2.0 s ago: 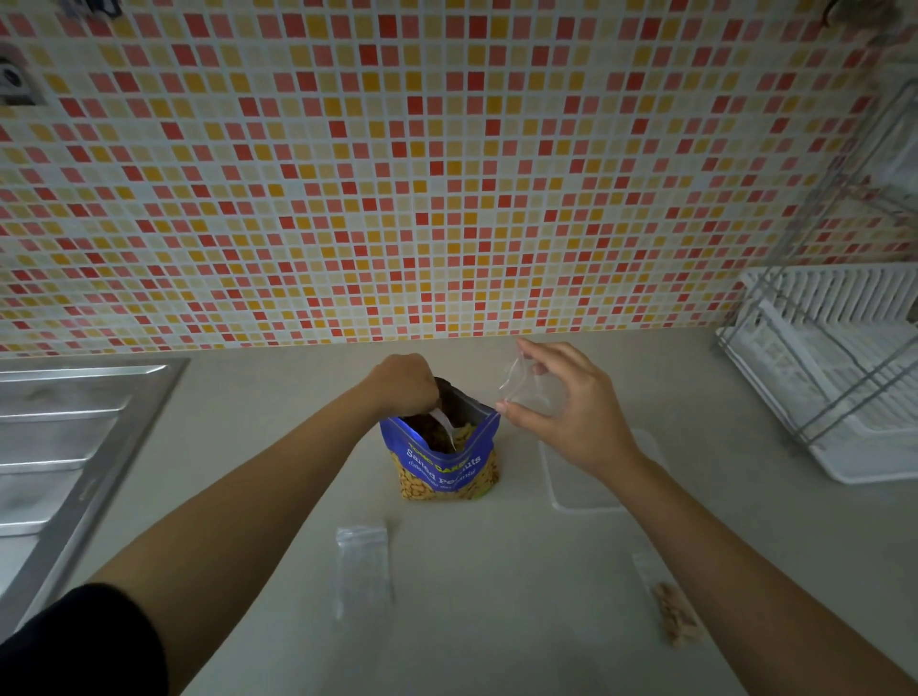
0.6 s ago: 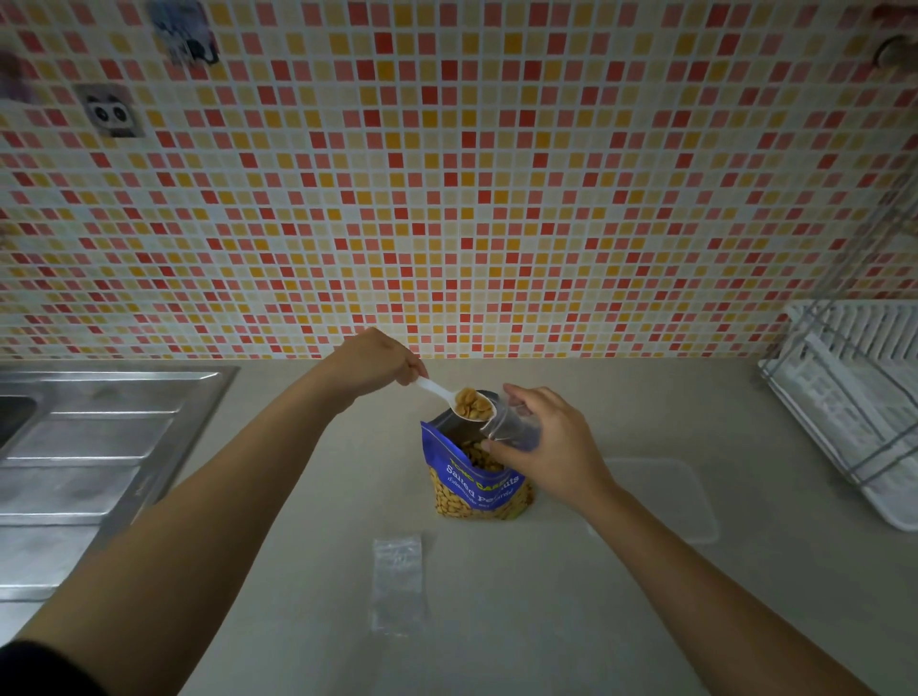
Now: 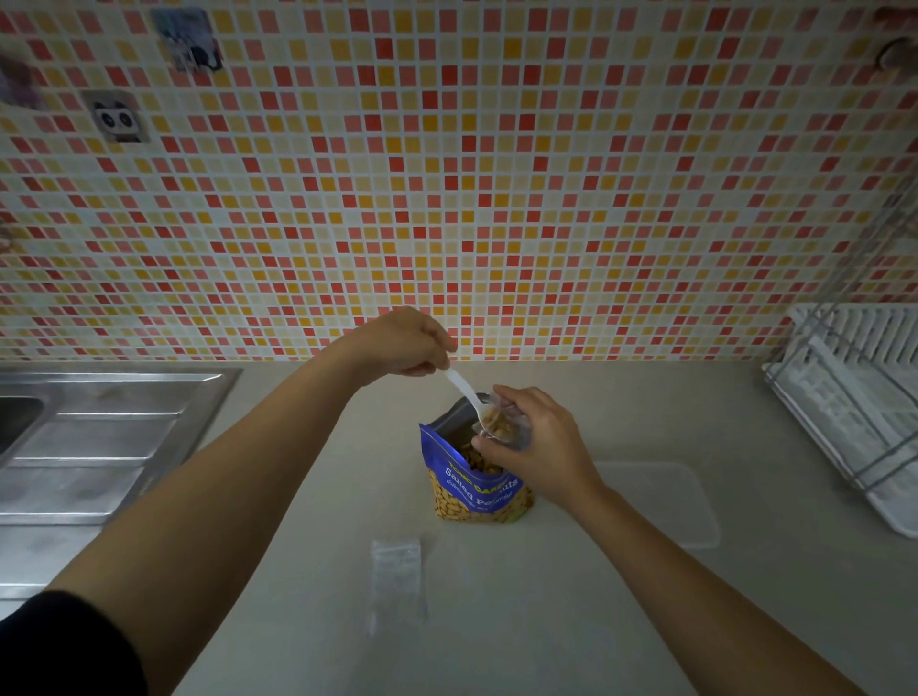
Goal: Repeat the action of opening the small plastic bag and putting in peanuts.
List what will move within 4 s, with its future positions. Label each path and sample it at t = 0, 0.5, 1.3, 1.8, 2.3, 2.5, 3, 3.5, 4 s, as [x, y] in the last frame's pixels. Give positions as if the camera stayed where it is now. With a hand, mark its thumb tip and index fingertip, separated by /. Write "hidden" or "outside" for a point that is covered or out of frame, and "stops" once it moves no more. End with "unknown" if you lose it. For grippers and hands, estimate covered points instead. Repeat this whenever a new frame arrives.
white plastic spoon: [470, 395] [454, 307] [482, 437] [473, 428] [455, 428] [448, 424] [437, 383] [452, 376] [481, 354]
small clear zip bag: [505, 423] [522, 398] [553, 396] [553, 397] [554, 400] [542, 411] [515, 430] [513, 422] [514, 414]
left hand: [448, 357]/[458, 353] [421, 255]/[425, 269] [465, 404]/[475, 411] [445, 399]/[454, 401] [404, 401]/[418, 408] [392, 401]/[407, 407] [385, 351]/[397, 357] [411, 332]/[422, 339] [478, 311]/[472, 321]
right hand: [473, 439]/[492, 384] [490, 406]/[518, 357] [521, 404]/[550, 350] [517, 405]/[548, 350] [518, 406]/[545, 354] [509, 421]/[536, 369] [484, 441]/[506, 392] [479, 430]/[506, 379] [480, 415]/[507, 374]

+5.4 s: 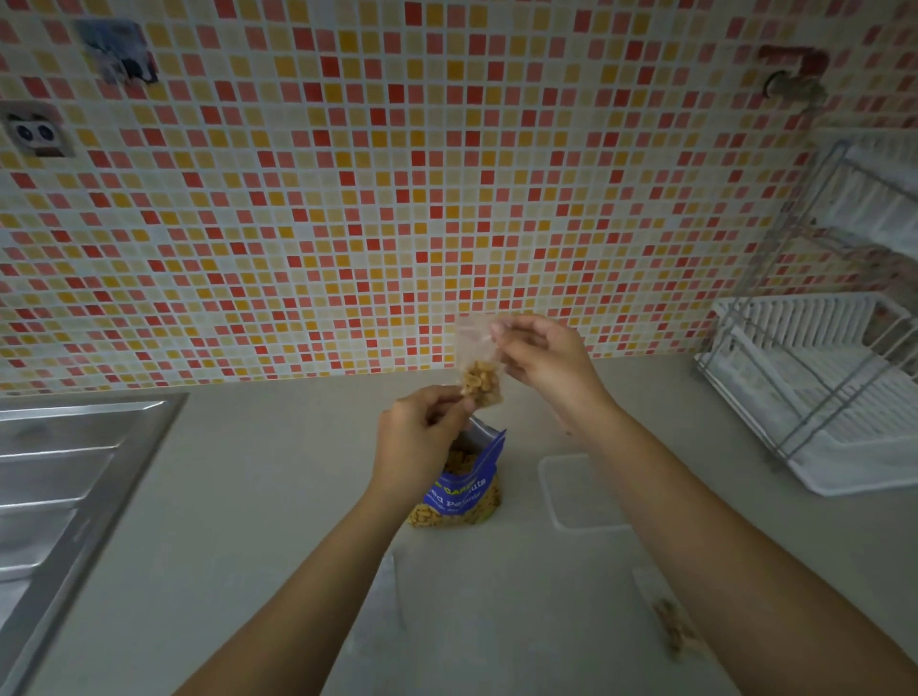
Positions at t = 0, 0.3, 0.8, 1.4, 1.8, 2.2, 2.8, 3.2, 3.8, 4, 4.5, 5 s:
small clear zip bag: [479, 364] [542, 446] [624, 613] [630, 629] [624, 625] stops
small clear zip bag: [382, 600] [382, 600] [382, 600] [382, 600] [382, 600] [369, 592] [370, 595] [395, 538] [450, 419] [457, 406] [469, 418] [466, 415]
left hand: [467, 398]/[465, 389] [536, 501]/[546, 500] [620, 648]/[614, 647] [568, 639]/[555, 634] [395, 598]/[388, 601] [363, 604]/[338, 593] [355, 575]/[358, 577] [385, 514]/[393, 515] [460, 458]/[443, 442] [449, 430]/[443, 419] [449, 410]/[457, 417] [440, 408]/[444, 417]
right hand: [486, 328]/[492, 322] [558, 418]/[558, 410] [630, 577]/[633, 573] [618, 567]/[615, 562] [473, 606]/[469, 605] [425, 626]/[431, 590] [435, 596]/[438, 565] [444, 492]/[432, 480] [477, 413]/[478, 407] [473, 400]/[475, 402] [470, 399]/[475, 404] [471, 406]/[471, 385]

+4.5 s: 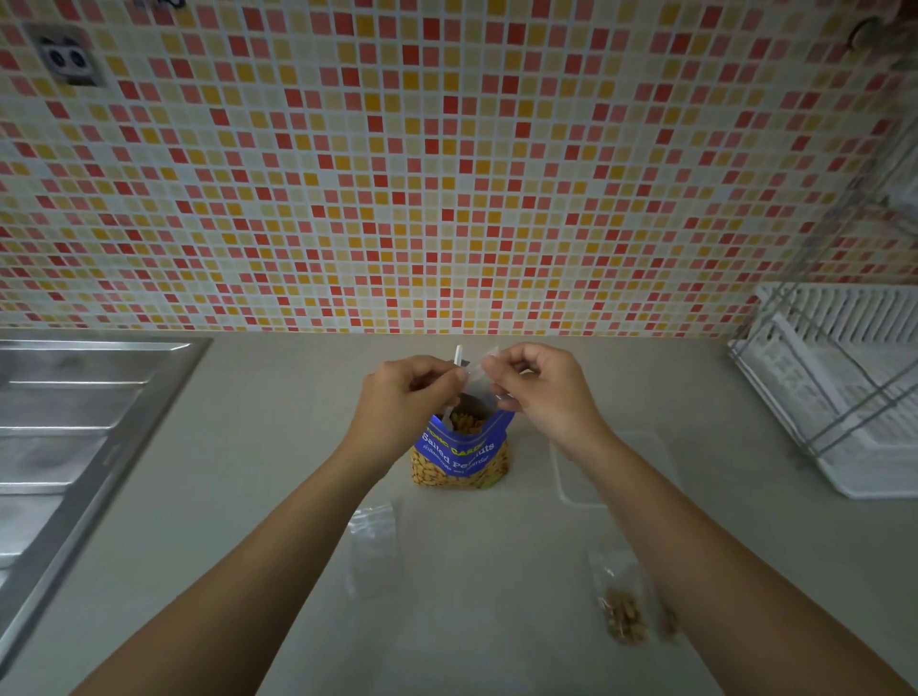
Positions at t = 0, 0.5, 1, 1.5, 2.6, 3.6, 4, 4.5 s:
white plastic spoon: [458, 362] [458, 362] [458, 362] [458, 362] [458, 362] [459, 398] [460, 411] [448, 400]
small clear zip bag: [480, 377] [478, 374] [483, 383] [477, 394] [516, 384] [526, 363] stops
left hand: [460, 368]/[468, 375] [451, 364]/[455, 375] [465, 373]/[461, 362] [450, 372]/[459, 369] [467, 354]/[466, 320] [457, 398]/[447, 395] [450, 381]/[440, 392] [431, 374]/[427, 380]
right hand: [483, 358]/[488, 364] [483, 366]/[485, 343] [491, 368]/[490, 343] [480, 388]/[477, 351] [481, 405]/[505, 345] [491, 381]/[517, 320] stops

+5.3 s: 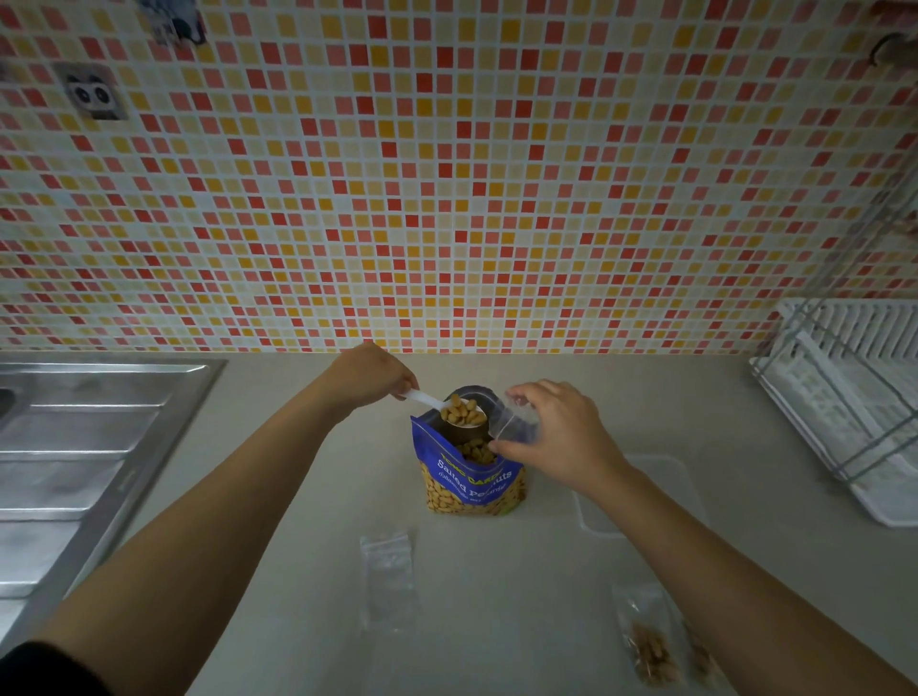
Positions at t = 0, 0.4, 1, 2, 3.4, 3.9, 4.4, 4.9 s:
white plastic spoon: [438, 403] [443, 395] [470, 354] hidden [433, 417] [411, 374] [453, 363] [441, 308]
small clear zip bag: [515, 422] [508, 420] [504, 407] [529, 380] [535, 407] [502, 420] [492, 413] [496, 404]
left hand: [403, 378]/[412, 382] [408, 360]/[417, 366] [464, 317]/[464, 315] [475, 406]/[468, 414] [389, 397]/[396, 401] [373, 348]/[379, 350] [440, 321]/[442, 333] [434, 262]/[432, 275]
right hand: [485, 440]/[505, 386] [475, 439]/[496, 387] [471, 423]/[496, 379] [494, 392]/[523, 350] [497, 424]/[528, 370] [468, 439]/[495, 391] [459, 429]/[487, 386] [462, 406]/[499, 369]

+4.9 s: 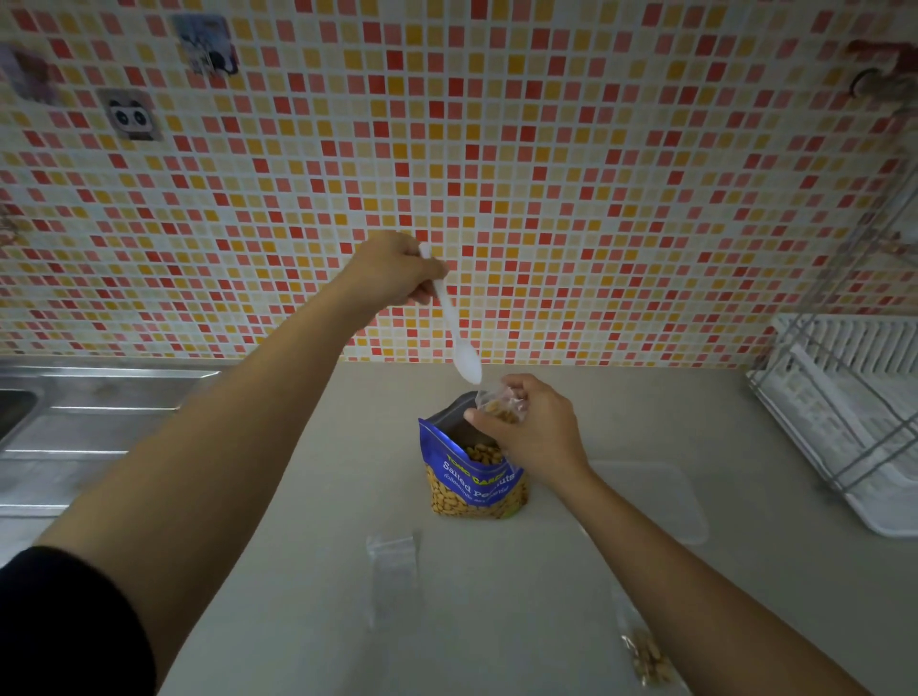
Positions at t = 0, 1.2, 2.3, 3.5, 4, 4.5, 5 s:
white plastic spoon: [450, 314] [425, 411] stops
small clear zip bag: [501, 406] [546, 401] [593, 633] [590, 625] stops
small clear zip bag: [393, 580] [393, 580] [393, 580] [388, 578] [406, 598] [413, 577] [471, 413]
left hand: [444, 272]/[442, 285] [529, 432]/[525, 437] [572, 662]/[573, 676] [373, 595]/[359, 586] [386, 591]/[384, 602] [396, 560]/[394, 551] [449, 364]/[445, 347]
right hand: [468, 407]/[503, 374] [526, 357]/[555, 353] [609, 602]/[606, 598] [448, 639]/[459, 588] [460, 582]/[455, 568] [447, 575]/[443, 559] [519, 404]/[510, 390]

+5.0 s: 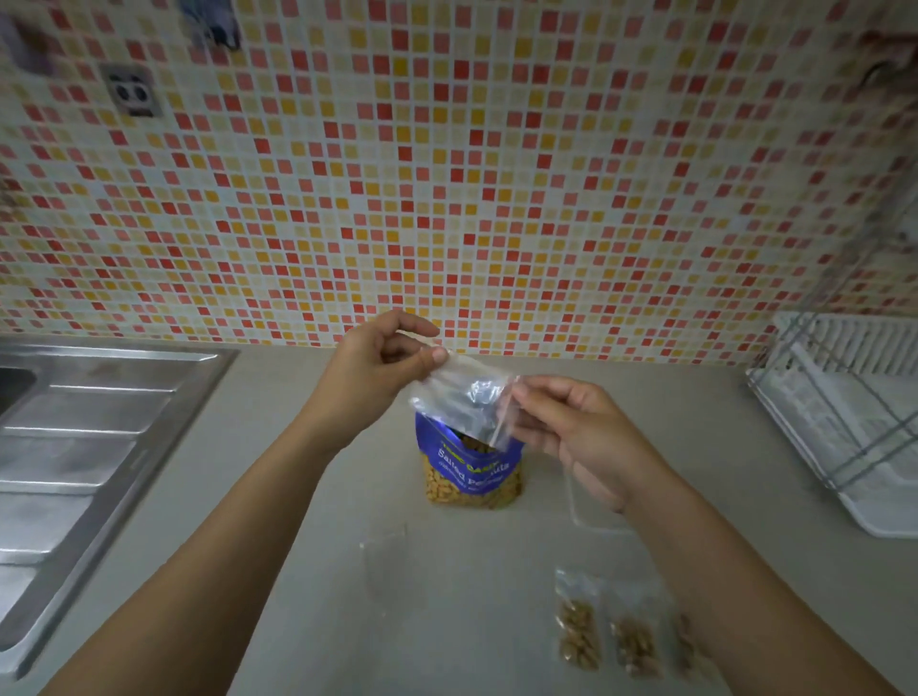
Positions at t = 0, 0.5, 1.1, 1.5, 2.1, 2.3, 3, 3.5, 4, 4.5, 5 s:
white plastic spoon: [422, 396] [422, 396] [422, 396] [422, 396] [422, 396] [422, 396] [422, 396] [442, 410] [461, 422] [480, 435] [475, 425]
small clear zip bag: [466, 397] [520, 353] [535, 375] [536, 379] [532, 390] [537, 390] [538, 393] [553, 401] [558, 398] stops
left hand: [446, 348]/[442, 331] [499, 315]/[492, 303] [527, 368]/[527, 359] [516, 363]/[522, 373] [514, 377]/[521, 377] [517, 374]/[519, 380] [520, 366]/[525, 363] [438, 390]/[436, 382] [476, 423]/[469, 414] [478, 404]/[465, 412] [461, 401]/[454, 409]
right hand: [515, 389]/[506, 376] [560, 341]/[564, 336] [545, 347]/[558, 365] [539, 354]/[551, 364] [543, 372]/[541, 351] [515, 418]/[535, 345] [516, 413]/[530, 356] [526, 411]/[538, 356] [530, 410]/[549, 354] stops

